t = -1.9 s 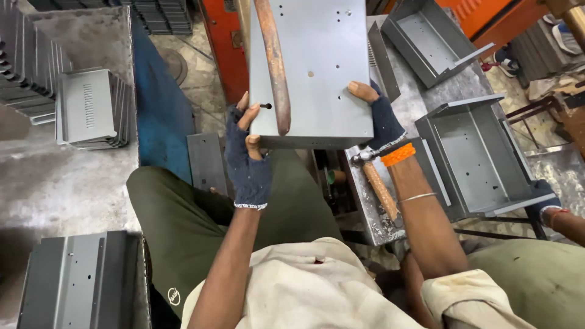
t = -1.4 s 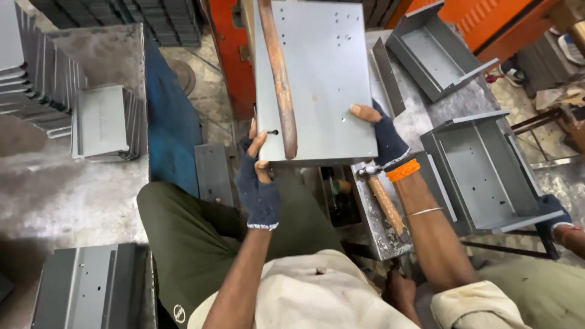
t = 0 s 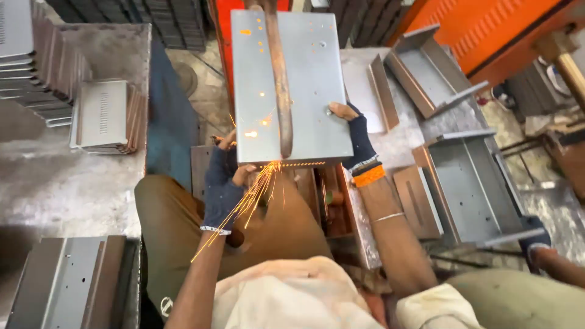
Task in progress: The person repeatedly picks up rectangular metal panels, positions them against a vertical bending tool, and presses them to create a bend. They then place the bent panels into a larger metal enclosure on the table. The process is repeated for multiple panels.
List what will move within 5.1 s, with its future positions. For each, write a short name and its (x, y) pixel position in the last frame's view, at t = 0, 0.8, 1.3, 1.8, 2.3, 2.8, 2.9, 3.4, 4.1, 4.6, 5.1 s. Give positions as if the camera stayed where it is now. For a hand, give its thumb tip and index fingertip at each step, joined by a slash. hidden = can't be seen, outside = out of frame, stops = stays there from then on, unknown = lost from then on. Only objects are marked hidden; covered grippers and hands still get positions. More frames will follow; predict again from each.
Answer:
gray metal enclosure with vented end: (291, 90) (253, 86) (301, 114) (299, 122) (296, 126) (294, 124) (293, 122) (285, 152) (293, 121) (317, 131) (345, 122)
ball-peen hammer with wooden handle: (374, 207) (374, 207) (374, 207) (374, 207) (374, 207) (373, 205) (371, 203) (327, 205) (369, 206) (386, 215) (386, 215)
left hand: (268, 167)/(243, 134) (202, 143)/(190, 120) (271, 137)/(239, 120) (278, 154)/(242, 131) (271, 162)/(240, 139) (276, 156)/(238, 136) (276, 156)/(238, 137) (273, 161)/(243, 152) (262, 153)/(231, 126) (271, 149)/(253, 117) (286, 154)/(271, 114)
right hand: (335, 106)/(331, 106) (307, 110)/(299, 105) (328, 140)/(320, 139) (358, 187)/(377, 181) (502, 173)/(518, 183) (365, 201)/(386, 191) (360, 202)/(380, 188) (309, 194)/(309, 217) (360, 206)/(374, 190) (301, 126)/(303, 117) (309, 108)/(322, 127)

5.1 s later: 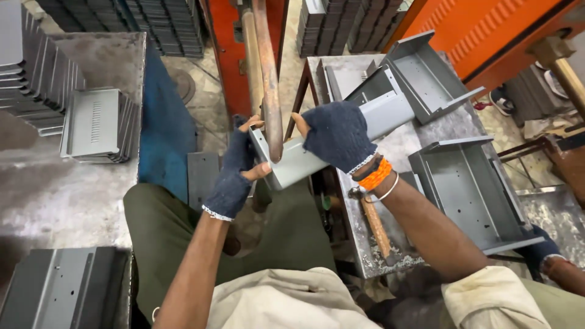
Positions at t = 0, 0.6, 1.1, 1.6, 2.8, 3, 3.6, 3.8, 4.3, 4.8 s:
gray metal enclosure with vented end: (334, 128) (342, 133) (327, 110) (325, 121) (268, 211) (203, 167) (192, 126) (191, 127) (191, 135) (197, 125)
left hand: (275, 163)/(259, 122) (276, 174)/(261, 135) (266, 145)/(251, 113) (226, 138)/(265, 128) (237, 168)/(239, 192) (253, 137)/(236, 157) (247, 112)/(236, 121) (247, 115)/(236, 121) (245, 118)/(235, 127) (251, 112)/(243, 114)
right hand: (296, 116)/(311, 134) (298, 128)/(308, 137) (289, 104)/(297, 110) (293, 119)/(301, 122) (361, 166)/(343, 150) (294, 178)/(303, 137) (275, 167)/(290, 126) (275, 169)/(289, 126) (277, 169)/(291, 130) (319, 130)/(287, 126)

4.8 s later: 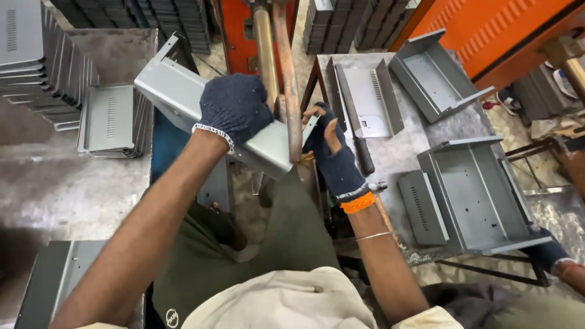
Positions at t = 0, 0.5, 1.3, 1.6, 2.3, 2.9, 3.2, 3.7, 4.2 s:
gray metal enclosure with vented end: (219, 114) (215, 141) (529, 186) (508, 192) (494, 188) stops
bent gray metal panel with holes: (75, 279) (75, 279) (75, 279) hidden hidden hidden hidden (98, 271) (82, 264)
left hand: (265, 104)/(256, 107) (267, 125)/(252, 136) (376, 234)/(378, 225) (348, 228)/(367, 215) (372, 197)/(365, 158) (349, 223)/(343, 191) (335, 221)/(327, 193) (141, 220)/(126, 191) (109, 288)/(80, 243)
right hand: (334, 123)/(300, 118) (325, 138)/(314, 123) (477, 184)/(494, 173) (454, 189)/(474, 178) outside (572, 275)/(546, 270) outside (342, 179)/(298, 138) (192, 258)/(162, 229)

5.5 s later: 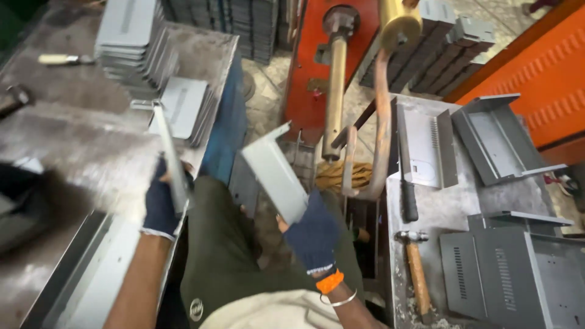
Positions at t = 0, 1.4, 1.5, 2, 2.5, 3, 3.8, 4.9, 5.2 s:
bent gray metal panel with holes: (279, 178) (399, 190) (398, 187) (397, 188) (416, 154) (413, 138) (400, 162) (401, 144) (398, 146)
gray vented metal end plate: (170, 155) (305, 198) (313, 198) (322, 188) (342, 164) (341, 148) (361, 224) (376, 217) (371, 214)
left hand: (160, 166)/(175, 154) (293, 192)/(307, 197) (301, 189)/(311, 197) (318, 181)/(319, 175) (361, 229)/(327, 151) (357, 211)/(328, 136) (326, 182)/(334, 153) (339, 185)/(350, 168) (337, 187)/(349, 173)
right hand: (275, 220)/(310, 194) (377, 224)/(383, 217) (371, 229)/(379, 219) (377, 235)/(376, 216) (401, 186)/(407, 179) (396, 179)/(399, 167) (423, 202)/(418, 190) (442, 183)/(421, 177) (429, 185)/(419, 178)

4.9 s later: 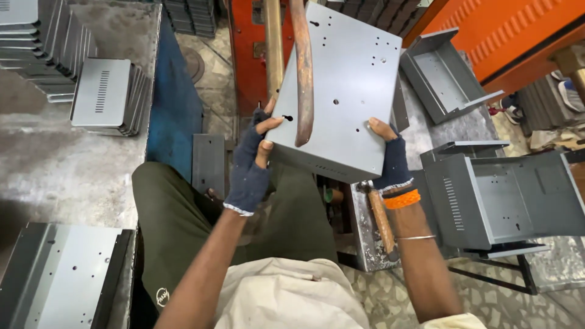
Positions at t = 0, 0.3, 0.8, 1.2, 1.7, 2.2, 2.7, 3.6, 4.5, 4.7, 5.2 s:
bent gray metal panel with holes: (336, 90) (335, 93) (339, 86) (334, 77) (322, 80) (298, 75) (288, 69) (345, 119) (353, 131) (350, 121) (343, 122)
gray vented metal end plate: (324, 167) (321, 166) (330, 164) (339, 153) (315, 158) (285, 154) (269, 148) (275, 139) (279, 147) (277, 136) (271, 146)
left hand: (273, 137)/(283, 119) (269, 139)/(282, 124) (281, 139)/(290, 121) (303, 147)/(295, 118) (278, 151)/(263, 116) (239, 144)/(235, 116) (224, 132)/(229, 121) (291, 144)/(274, 102) (286, 159)/(270, 118) (288, 142)/(273, 102) (254, 119)/(272, 111)
right hand: (385, 125)/(367, 124) (377, 131)/(367, 126) (380, 119)/(369, 116) (381, 99)/(369, 97) (367, 107)/(359, 102) (335, 110)/(327, 106) (333, 111)/(325, 104) (315, 101)/(327, 110) (324, 121)/(329, 127) (317, 101)/(325, 110) (308, 107)/(320, 114)

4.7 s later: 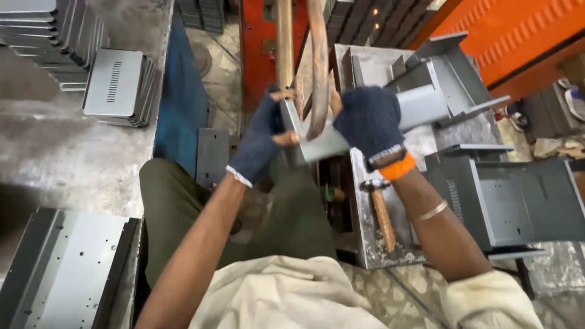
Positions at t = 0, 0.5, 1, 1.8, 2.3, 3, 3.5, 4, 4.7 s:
ball-peen hammer with wooden handle: (382, 215) (382, 215) (381, 232) (379, 266) (379, 236) (400, 215) stops
bent gray metal panel with holes: (367, 119) (360, 119) (287, 233) (303, 206) (296, 194) (238, 117) (225, 106) (226, 110) (241, 95)
gray vented metal end plate: (292, 131) (285, 141) (296, 181) (347, 156) (350, 158) (328, 160) (324, 148) (323, 144) (329, 128)
left hand: (303, 138)/(289, 96) (270, 113)/(287, 105) (225, 170)/(244, 164) (278, 167)/(284, 176) (287, 162)/(289, 184) (287, 99)/(263, 108) (270, 84)/(253, 87) (270, 85)/(253, 87) (282, 77)/(266, 77)
right hand: (334, 97)/(341, 106) (325, 103)/(335, 110) (358, 167)/(355, 179) (360, 250)/(379, 234) (365, 221)/(385, 217) (329, 164)/(343, 121) (316, 159)/(330, 117) (315, 155)/(328, 115) (351, 116)/(333, 102)

